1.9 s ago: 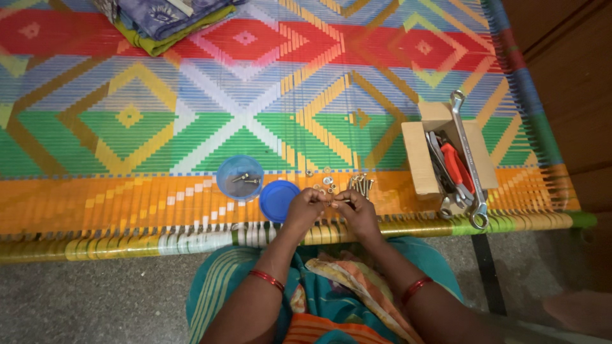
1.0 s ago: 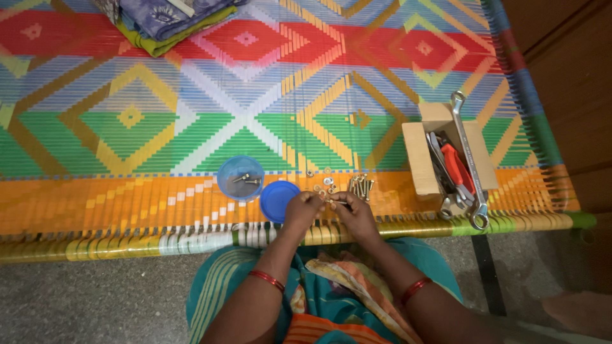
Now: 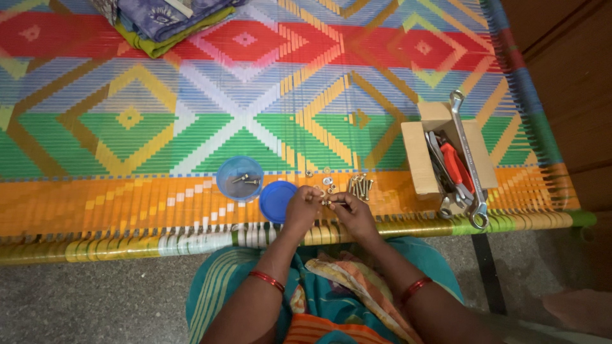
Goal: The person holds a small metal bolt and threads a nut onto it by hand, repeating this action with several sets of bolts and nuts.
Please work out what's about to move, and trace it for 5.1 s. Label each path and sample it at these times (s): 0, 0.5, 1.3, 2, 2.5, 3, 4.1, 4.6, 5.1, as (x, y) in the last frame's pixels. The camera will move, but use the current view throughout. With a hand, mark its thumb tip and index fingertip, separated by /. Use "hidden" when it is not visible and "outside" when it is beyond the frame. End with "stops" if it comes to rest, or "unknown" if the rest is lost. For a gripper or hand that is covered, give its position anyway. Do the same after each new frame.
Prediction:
left hand: (321, 199)/(321, 192) (321, 198)/(321, 196) (320, 201)/(320, 201) (321, 201)/(321, 205) (321, 200)/(322, 203) (321, 203)/(323, 196) (319, 200)/(320, 205) (318, 198)/(319, 200) (320, 200)/(321, 194)

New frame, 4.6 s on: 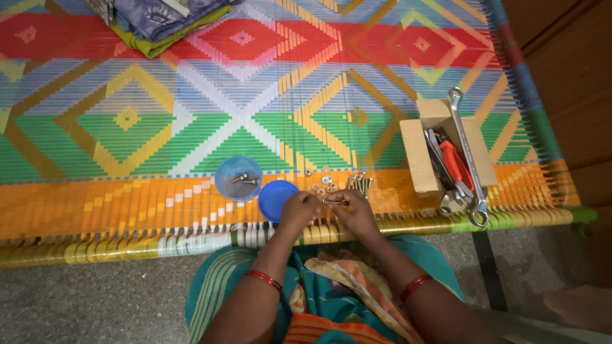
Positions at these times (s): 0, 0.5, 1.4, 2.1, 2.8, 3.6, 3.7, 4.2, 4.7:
small metal bolt: (335, 202) (335, 202) (335, 202) (335, 202) (330, 201) (321, 213) (321, 213) (323, 218) (329, 200)
right hand: (332, 207)/(331, 197) (333, 206)/(332, 198) (333, 206)/(330, 198) (334, 207)/(331, 196) (332, 203)/(332, 197) (335, 204)/(332, 200) (334, 208)/(331, 202) (326, 222)/(323, 218) (332, 206)/(332, 198)

